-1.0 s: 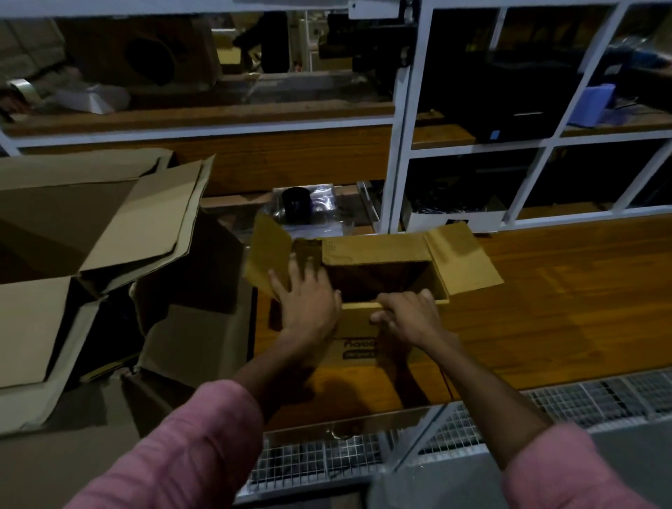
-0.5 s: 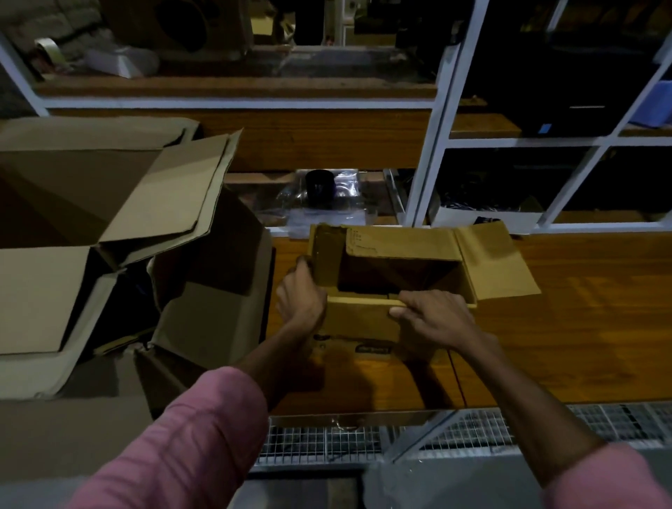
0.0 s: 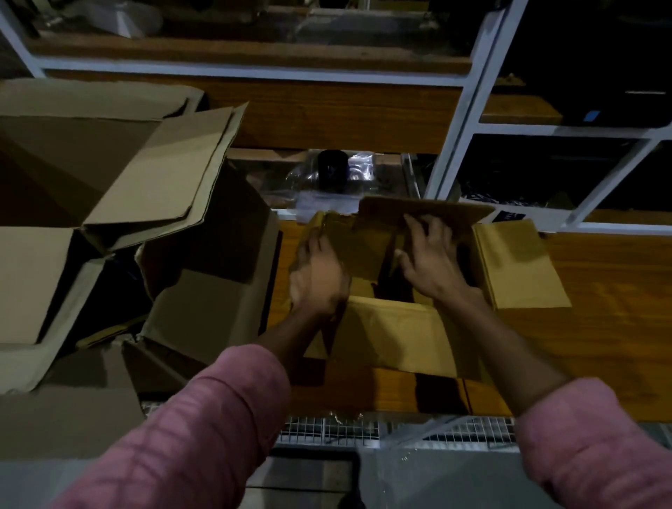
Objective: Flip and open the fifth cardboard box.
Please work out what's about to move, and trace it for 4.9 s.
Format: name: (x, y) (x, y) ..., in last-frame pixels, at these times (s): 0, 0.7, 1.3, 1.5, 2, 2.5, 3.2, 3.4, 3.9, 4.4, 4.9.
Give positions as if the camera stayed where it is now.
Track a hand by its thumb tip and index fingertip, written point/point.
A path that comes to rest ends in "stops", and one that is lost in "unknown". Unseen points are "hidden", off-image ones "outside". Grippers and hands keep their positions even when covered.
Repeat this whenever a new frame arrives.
small yellow-brown cardboard box: (394, 292) (393, 290) (395, 285) (393, 281) (394, 282) (426, 238) outside outside outside outside outside
left hand: (341, 262)/(323, 234) (338, 257)/(322, 234) (370, 307)/(351, 299) (360, 322)/(346, 291) (348, 341)/(342, 272) (368, 280)/(367, 207) (269, 54)/outside outside outside outside outside
right hand: (398, 253)/(411, 217) (396, 244)/(404, 216) (411, 324)/(418, 305) (413, 327)/(430, 302) (416, 344)/(449, 296) (452, 297)/(510, 230) (426, 89)/outside (277, 51)/outside outside outside outside/(27, 189)

